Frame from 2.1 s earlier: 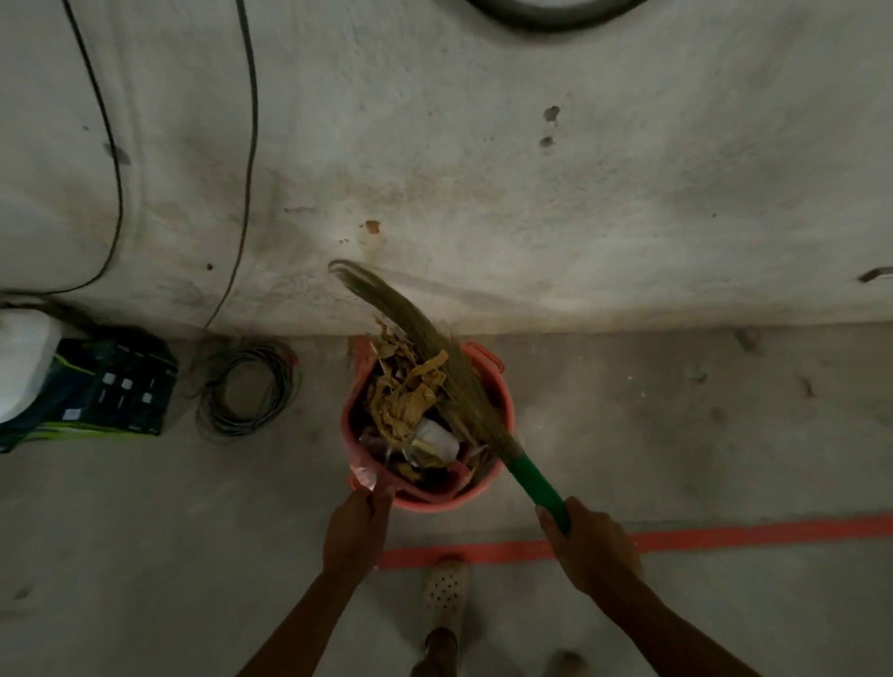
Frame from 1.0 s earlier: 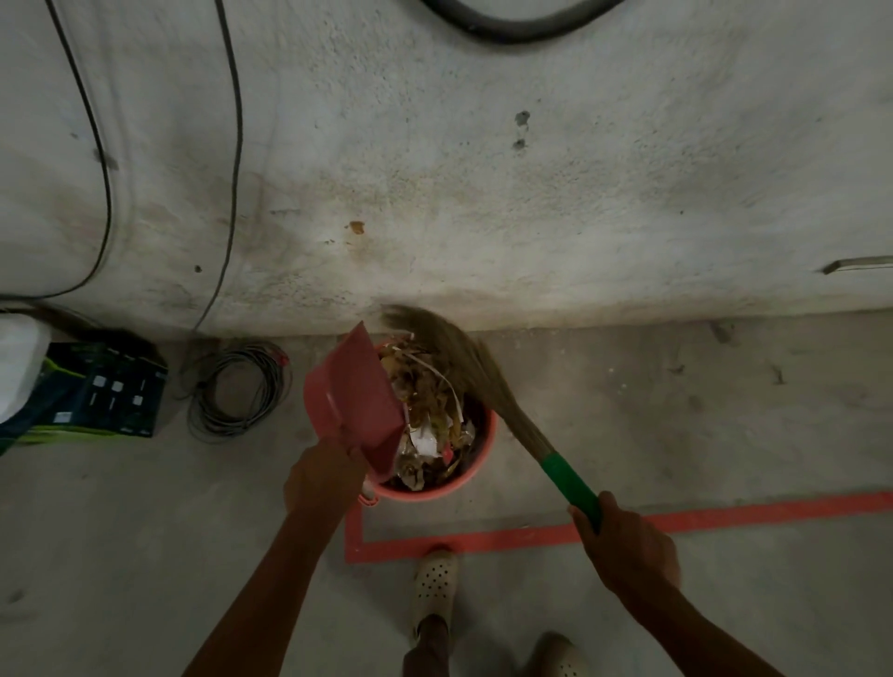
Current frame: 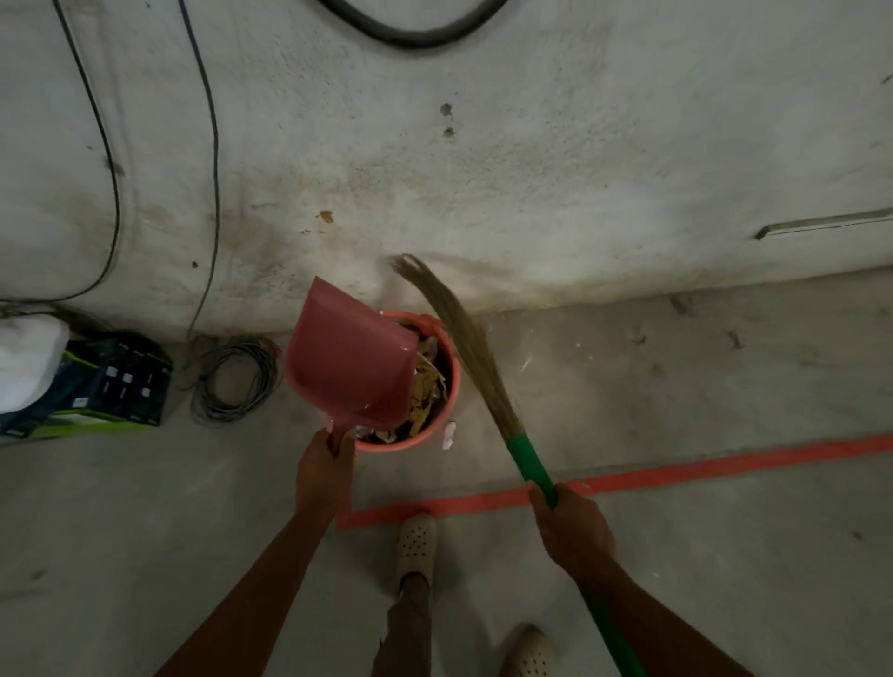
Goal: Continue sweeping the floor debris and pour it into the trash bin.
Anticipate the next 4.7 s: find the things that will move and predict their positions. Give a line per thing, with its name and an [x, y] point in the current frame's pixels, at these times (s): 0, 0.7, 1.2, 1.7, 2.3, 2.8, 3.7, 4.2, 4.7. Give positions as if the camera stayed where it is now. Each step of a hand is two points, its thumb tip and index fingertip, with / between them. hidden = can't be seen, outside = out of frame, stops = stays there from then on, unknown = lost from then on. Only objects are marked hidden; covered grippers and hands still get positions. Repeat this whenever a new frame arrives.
pink plastic dustpan: [352, 359] [378, 443] [413, 437] [415, 433] [500, 467] [676, 589] outside outside outside
grass broom with green handle: [513, 433] [495, 546] [513, 567] [453, 549] [598, 643] outside outside outside outside
left hand: [348, 435]/[342, 456] [367, 511]/[360, 538] [387, 502]/[384, 521] [392, 497]/[386, 515] [460, 530]/[448, 546] [615, 619]/[606, 635] outside outside outside
right hand: [530, 481]/[543, 509] [504, 586]/[511, 619] [505, 596]/[501, 617] [451, 581]/[449, 603] [583, 670]/outside outside outside outside outside

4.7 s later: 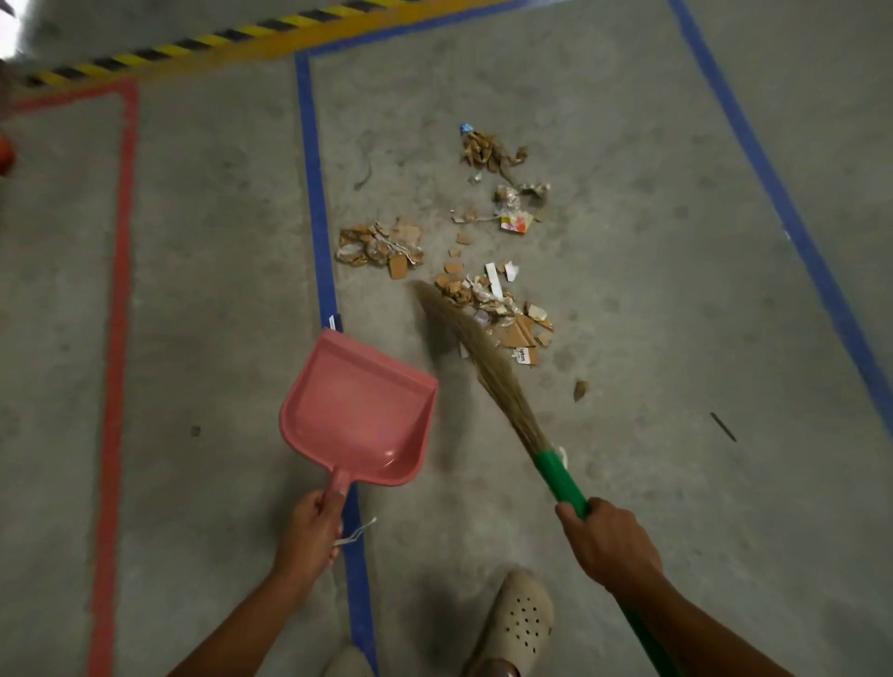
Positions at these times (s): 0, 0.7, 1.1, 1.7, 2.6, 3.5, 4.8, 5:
pink plastic dustpan: [360, 410] [277, 324] [315, 310] [397, 330] [450, 371] [497, 377] [389, 319] [405, 321]
grass broom with green handle: [544, 452] [365, 346] [412, 346] [517, 418] [612, 467] [637, 513] [509, 403] [548, 394]
bunch of cardboard and white paper scraps: [500, 310] [500, 310] [500, 310] [537, 313] [546, 316] [577, 325] [510, 271] [512, 269]
left hand: [338, 488]/[337, 518] [256, 378]/[249, 403] [275, 364]/[273, 379] [352, 386]/[348, 407] [401, 427]/[394, 450] [451, 419]/[441, 440] [352, 346]/[333, 371] [370, 334]/[345, 360]
right hand: [557, 499]/[577, 526] [370, 374]/[383, 394] [408, 373]/[410, 398] [526, 463]/[526, 484] [611, 523]/[612, 543] [627, 547]/[617, 581] [492, 435]/[483, 464] [531, 429]/[528, 462]

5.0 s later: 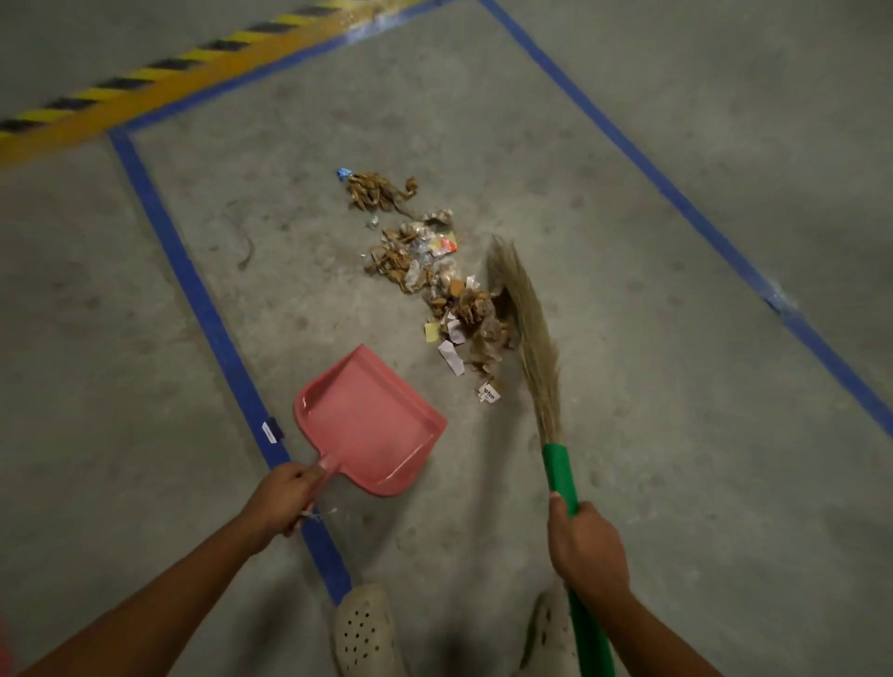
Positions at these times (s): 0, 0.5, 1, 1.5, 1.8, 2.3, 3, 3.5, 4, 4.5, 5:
pink plastic dustpan: [370, 422] [414, 382] [438, 354] [423, 356] [424, 344] [417, 402] [455, 403] [418, 389] [423, 389] [446, 396] [425, 395]
grass broom with green handle: [554, 445] [550, 392] [528, 407] [516, 374] [503, 401] [557, 414] [541, 466] [549, 410] [546, 432] [537, 451] [546, 432]
bunch of cardboard and white paper scraps: [467, 324] [475, 327] [452, 342] [432, 346] [424, 339] [416, 390] [454, 392] [414, 379] [422, 376] [449, 383] [422, 383]
bunch of crumpled brown paper and wrappers: [405, 235] [405, 235] [409, 248] [416, 248] [394, 250] stops
left hand: [335, 455]/[314, 499] [375, 392]/[356, 419] [412, 371]/[400, 398] [387, 370]/[378, 396] [399, 363]/[392, 391] [370, 434]/[361, 461] [436, 429]/[427, 458] [390, 420]/[384, 448] [391, 412]/[381, 439] [416, 414]/[406, 443] [392, 432]/[387, 457]
right hand: [553, 492]/[562, 528] [557, 423]/[567, 447] [540, 443]/[551, 460] [526, 403]/[537, 425] [520, 435]/[533, 449] [568, 456]/[577, 475] [553, 508]/[561, 523] [555, 441]/[562, 468] [559, 474]/[565, 491] [547, 488]/[555, 505] [560, 475]/[570, 489]

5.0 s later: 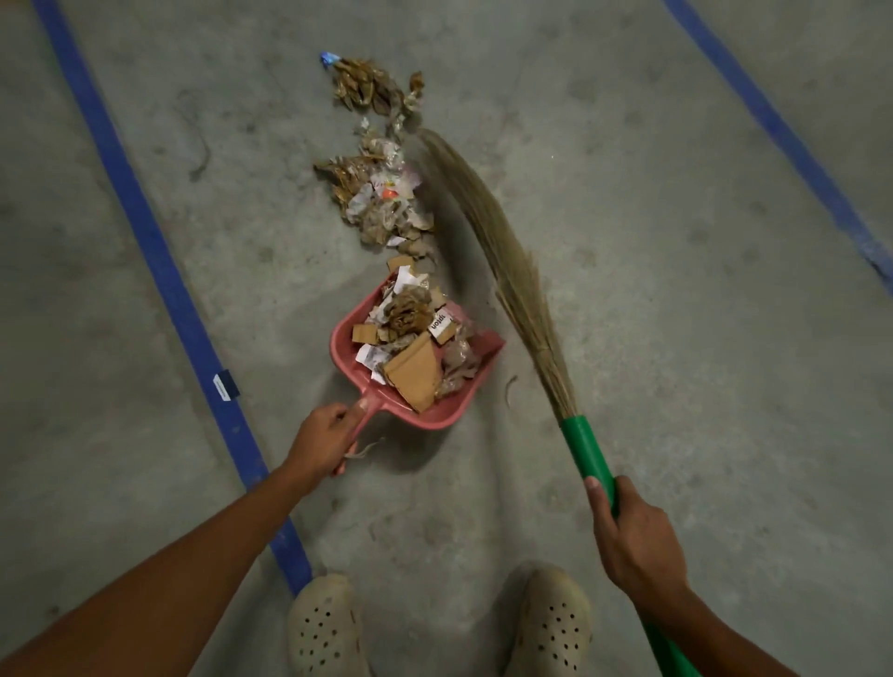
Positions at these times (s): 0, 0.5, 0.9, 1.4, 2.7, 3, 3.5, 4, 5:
pink plastic dustpan: [413, 356] [336, 321] [380, 287] [318, 189] hidden hidden hidden hidden hidden
grass broom with green handle: [572, 417] [495, 332] [450, 350] [548, 335] hidden hidden hidden hidden hidden
bunch of cardboard and white paper scraps: [412, 339] [341, 315] [379, 282] [349, 231] hidden hidden hidden hidden hidden
bunch of crumpled brown paper and wrappers: [377, 167] [377, 167] [353, 156] [285, 37] [363, 165] stops
left hand: [365, 402]/[358, 433] [284, 355]/[281, 391] [349, 317]/[343, 358] [231, 290]/[213, 371] unknown
right hand: [588, 480]/[598, 496] [501, 367]/[514, 401] [463, 394]/[479, 424] [610, 460]/[638, 504] unknown

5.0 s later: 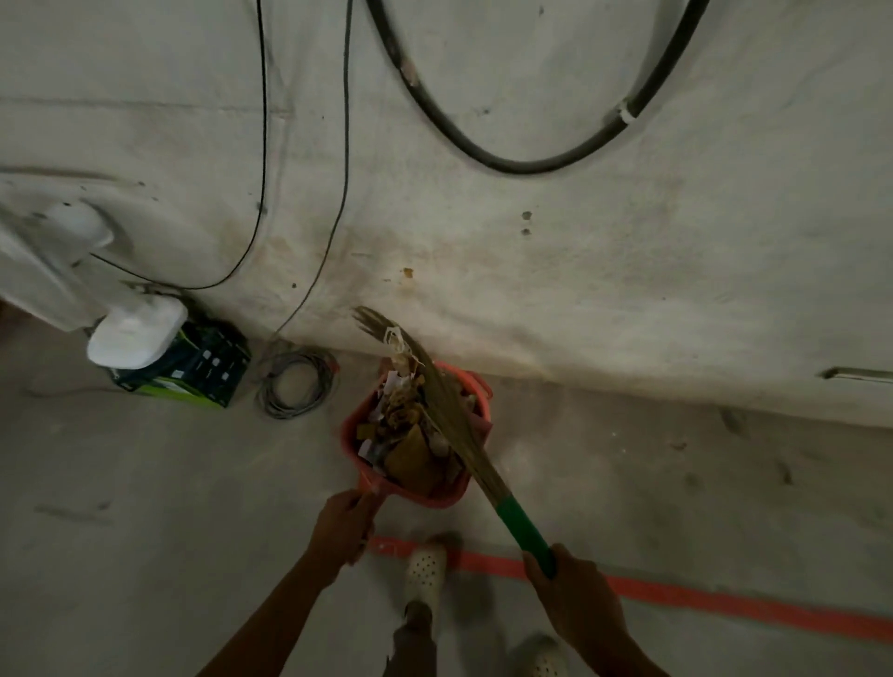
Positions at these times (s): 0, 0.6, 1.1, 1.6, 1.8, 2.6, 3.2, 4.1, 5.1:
pink plastic dustpan: [409, 442] [398, 422] [361, 412] [346, 401] [353, 398] [434, 408] outside hidden hidden
grass broom with green handle: [504, 503] [471, 449] [462, 432] [447, 435] [454, 438] [548, 519] outside hidden hidden
left hand: [372, 493]/[367, 524] [386, 433]/[380, 440] [364, 406]/[360, 390] [343, 407]/[344, 390] [345, 405]/[343, 396] [394, 472]/[370, 489] outside unknown
right hand: [525, 550]/[542, 571] [482, 474]/[497, 493] [479, 456]/[498, 480] [462, 461]/[480, 487] [466, 468]/[485, 496] [549, 586]/[559, 624] outside unknown

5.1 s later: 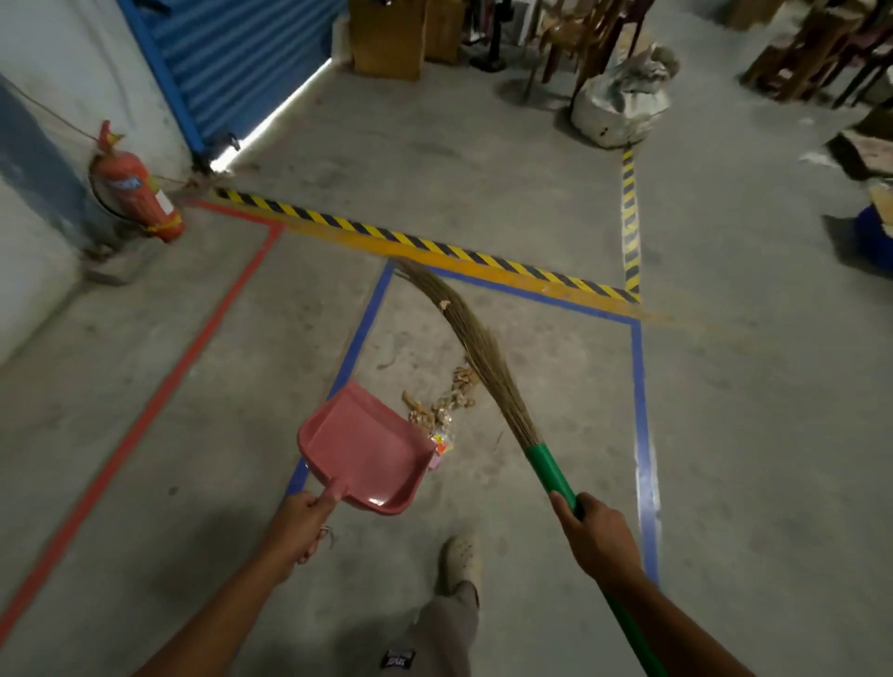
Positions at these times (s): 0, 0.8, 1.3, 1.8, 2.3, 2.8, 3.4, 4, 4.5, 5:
pink plastic dustpan: [366, 449] [439, 428] [430, 459] [395, 488] [395, 508] [427, 457] [427, 468] [443, 477] [449, 468] [440, 518]
grass broom with green handle: [534, 447] [555, 364] [523, 383] [508, 413] [511, 419] [480, 455] [493, 438] [502, 460] [515, 456] [518, 464]
bunch of crumpled brown paper and wrappers: [441, 412] [441, 412] [441, 412] [441, 425] [443, 428] [430, 452] [420, 468] [438, 477] [441, 467] [436, 519]
left hand: [341, 482]/[320, 514] [442, 460]/[443, 479] [433, 489]/[425, 509] [397, 540]/[389, 549] [374, 545]/[378, 554] [414, 479]/[414, 492] [414, 503]/[415, 518] [436, 509]/[441, 522] [446, 501]/[450, 511] [444, 560]/[450, 576]
right hand: [550, 494]/[567, 525] [573, 382]/[591, 402] [537, 396]/[549, 406] [521, 423]/[533, 430] [524, 431]/[535, 441] [496, 467]/[506, 471] [509, 453]/[521, 460] [515, 474]/[526, 483] [532, 472]/[544, 482] [533, 476]/[545, 487]

